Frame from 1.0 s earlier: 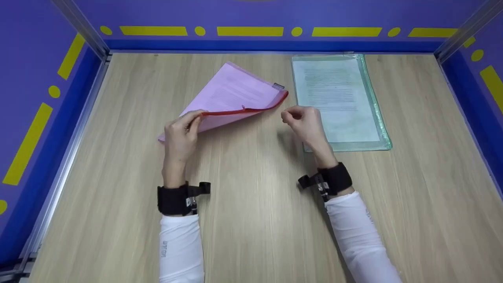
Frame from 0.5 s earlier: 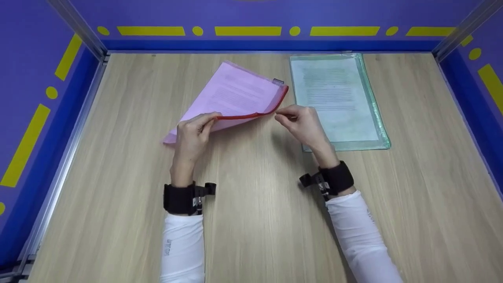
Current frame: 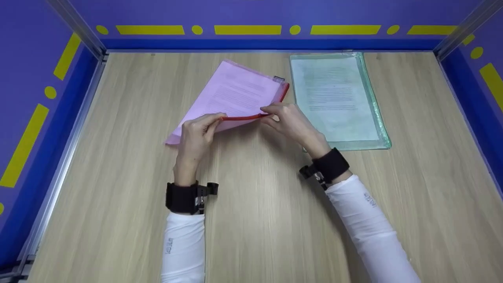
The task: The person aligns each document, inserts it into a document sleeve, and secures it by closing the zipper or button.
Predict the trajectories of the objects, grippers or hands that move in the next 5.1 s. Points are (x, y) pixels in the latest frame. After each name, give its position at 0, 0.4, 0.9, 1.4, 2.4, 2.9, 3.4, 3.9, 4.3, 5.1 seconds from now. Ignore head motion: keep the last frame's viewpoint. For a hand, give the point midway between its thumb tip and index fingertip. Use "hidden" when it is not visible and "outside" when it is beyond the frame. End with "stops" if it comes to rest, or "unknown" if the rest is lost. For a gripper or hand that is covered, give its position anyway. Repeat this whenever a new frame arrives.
pink document sleeve with red zipper: (232, 99) (232, 100) (236, 100) (238, 100) (250, 101) (254, 101) (254, 100) (256, 101) (265, 106) (277, 106)
left hand: (227, 121) (229, 122) (235, 124) (222, 120) (214, 117) (213, 117) (215, 116) (231, 120) (265, 141) (258, 134)
right hand: (264, 119) (261, 123) (268, 120) (278, 113) (309, 109) (328, 107) (323, 110) (303, 115) (293, 118) (297, 125)

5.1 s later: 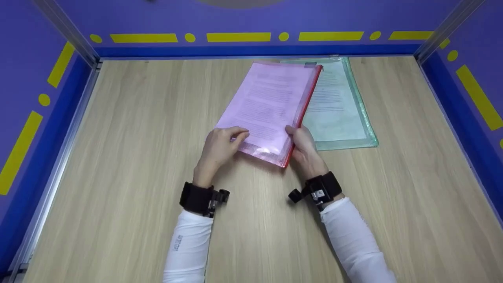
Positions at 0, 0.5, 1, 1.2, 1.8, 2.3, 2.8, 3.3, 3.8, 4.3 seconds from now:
pink document sleeve with red zipper: (269, 108) (261, 102) (258, 100) (255, 95) (249, 100) (242, 112) (239, 115) (237, 114) (236, 110) (232, 104)
left hand: (251, 136) (217, 120) (223, 123) (219, 120) (213, 124) (209, 133) (205, 134) (225, 146) (231, 150) (226, 142)
right hand: (289, 127) (287, 122) (288, 120) (286, 122) (285, 128) (278, 135) (279, 132) (273, 149) (269, 153) (264, 147)

